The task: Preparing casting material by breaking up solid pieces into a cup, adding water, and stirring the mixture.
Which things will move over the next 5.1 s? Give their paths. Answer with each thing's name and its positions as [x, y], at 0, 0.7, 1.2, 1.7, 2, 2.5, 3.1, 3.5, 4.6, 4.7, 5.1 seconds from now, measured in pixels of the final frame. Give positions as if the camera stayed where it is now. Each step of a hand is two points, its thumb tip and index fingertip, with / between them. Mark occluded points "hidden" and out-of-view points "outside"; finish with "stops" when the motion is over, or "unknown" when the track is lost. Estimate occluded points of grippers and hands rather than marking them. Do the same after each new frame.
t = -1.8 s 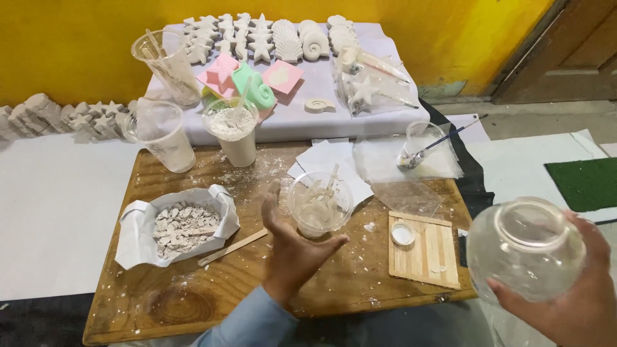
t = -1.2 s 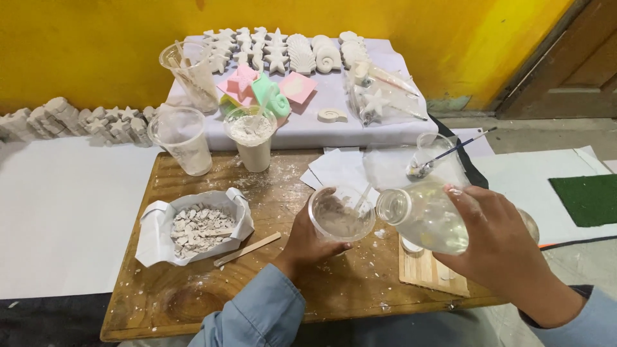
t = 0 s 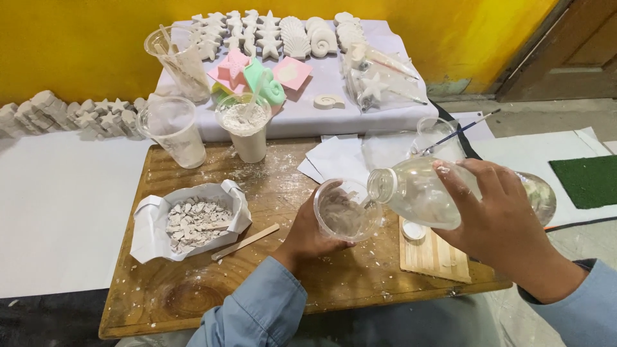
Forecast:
clear plastic mixing cup: [345, 212] [342, 206] [344, 207] [338, 202] [337, 201] [333, 197] [326, 200] [327, 192] stops
clear water bottle: [455, 195] [459, 196] [426, 180] [489, 154] [475, 157] stops
wooden stirring stick: [362, 205] [361, 201] [364, 200] [354, 186] [355, 184] [346, 178] [339, 197] [339, 198] [336, 203] stops
left hand: [356, 245]/[341, 184] [350, 238]/[341, 179] [351, 239]/[341, 180] [351, 230]/[328, 174] [349, 229]/[326, 174] [352, 224]/[320, 173] [345, 219]/[308, 170] [345, 216]/[314, 169] [349, 216]/[320, 175] [347, 213]/[319, 176] [348, 211]/[322, 177]
right hand: [431, 220]/[439, 168] [428, 219]/[437, 168] [432, 217]/[454, 150] [472, 161]/[547, 127] [458, 159]/[532, 137] [461, 183]/[549, 168] [336, 195]/[338, 192] [343, 199]/[343, 202] stops

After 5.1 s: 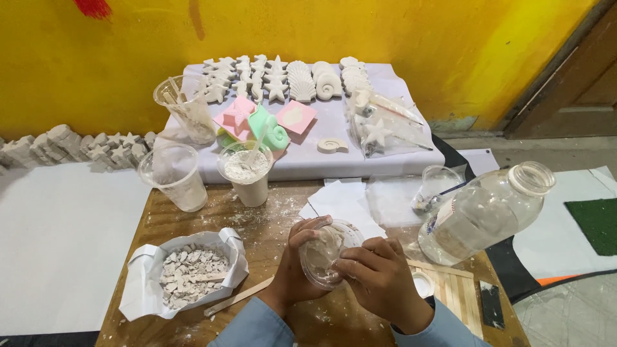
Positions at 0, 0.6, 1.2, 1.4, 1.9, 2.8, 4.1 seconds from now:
wooden stirring stick: [332, 266] [346, 266] [338, 267] [348, 259] [335, 265] [344, 255] [333, 262]
right hand: [341, 262]/[339, 266] [356, 263]/[352, 263] [345, 265]/[343, 267] [363, 261]/[356, 260] [345, 257]/[341, 263] [351, 260]/[354, 257] [337, 262]/[341, 263]

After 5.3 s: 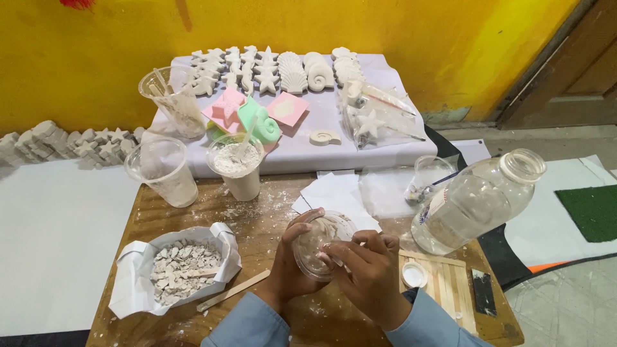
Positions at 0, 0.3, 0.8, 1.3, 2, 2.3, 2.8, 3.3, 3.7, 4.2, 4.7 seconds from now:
wooden stirring stick: [321, 254] [321, 250] [319, 256] [325, 250] [333, 265] [327, 251] [326, 260] [326, 260] [328, 263] [328, 254] [331, 256]
left hand: [336, 261]/[310, 228] [330, 255]/[313, 231] [338, 267]/[314, 231] [340, 265]/[314, 229] [345, 277]/[314, 231] [340, 270]/[315, 232] [341, 268]/[314, 232] [341, 270]/[315, 233] [342, 271]/[316, 233] [340, 269]/[316, 233] [340, 266]/[318, 235]
right hand: [324, 253]/[328, 251] [323, 251]/[328, 251] [321, 252]/[324, 256] [334, 250]/[327, 254] [343, 267]/[339, 267] [332, 249]/[331, 253] [334, 257]/[330, 261] [335, 253]/[329, 259] [333, 257]/[334, 262] [337, 246]/[332, 252] [334, 254]/[337, 255]

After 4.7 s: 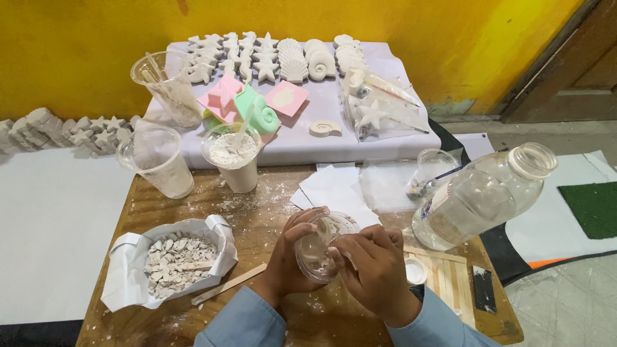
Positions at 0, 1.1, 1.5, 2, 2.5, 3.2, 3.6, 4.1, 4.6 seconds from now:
wooden stirring stick: [330, 252] [327, 257] [332, 252] [323, 257] [343, 249] [327, 244] [329, 252] [330, 262] [326, 248]
right hand: [332, 249]/[336, 250] [339, 251]/[329, 256] [341, 243]/[335, 251] [351, 256]/[329, 260] [357, 251]/[352, 251] [343, 244]/[331, 246] [336, 255]/[332, 252] [336, 263]/[335, 265] [351, 249]/[331, 252]

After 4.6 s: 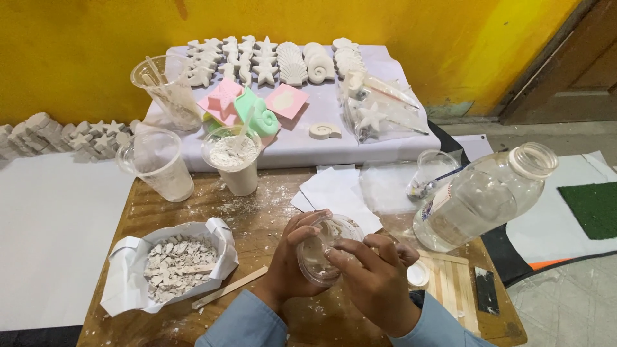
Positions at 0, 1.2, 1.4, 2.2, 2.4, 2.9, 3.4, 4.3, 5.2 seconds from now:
wooden stirring stick: [327, 251] [328, 254] [331, 256] [331, 252] [322, 250] [331, 253] [339, 247] [327, 260] [328, 257]
right hand: [352, 251]/[332, 255] [348, 259]/[332, 254] [340, 257]/[336, 255] [336, 251]/[336, 249] [348, 255]/[324, 258] [346, 246]/[335, 254] [348, 250]/[349, 249] [343, 257]/[330, 263] [337, 254]/[328, 257]

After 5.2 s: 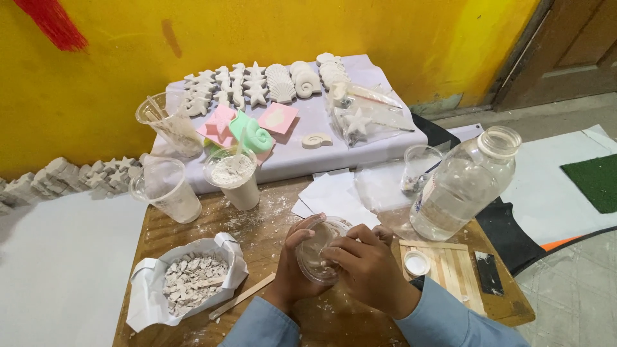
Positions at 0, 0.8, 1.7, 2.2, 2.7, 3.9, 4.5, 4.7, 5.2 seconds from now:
clear plastic mixing cup: [322, 251] [312, 244] [309, 243] [311, 246] [312, 246] [321, 272] [331, 284] stops
clear water bottle: [463, 186] [463, 186] [463, 186] [463, 186] [463, 186] [455, 194] [442, 222] stops
wooden stirring stick: [325, 255] [319, 238] [302, 232] [302, 229] [304, 235] [312, 292] [318, 303] [318, 301] [321, 299]
left hand: [340, 268]/[313, 235] [334, 274]/[308, 213] [330, 271]/[309, 209] [328, 275]/[309, 216] [328, 275]/[310, 214] [331, 311]/[313, 241] [330, 326]/[334, 246] [330, 325]/[334, 242] [334, 324]/[334, 241]
right hand: [333, 252]/[325, 256] [323, 237]/[326, 237] [313, 236]/[314, 234] [312, 226]/[312, 226] [311, 231]/[311, 231] [428, 218]/[494, 176] [423, 229]/[432, 222] stops

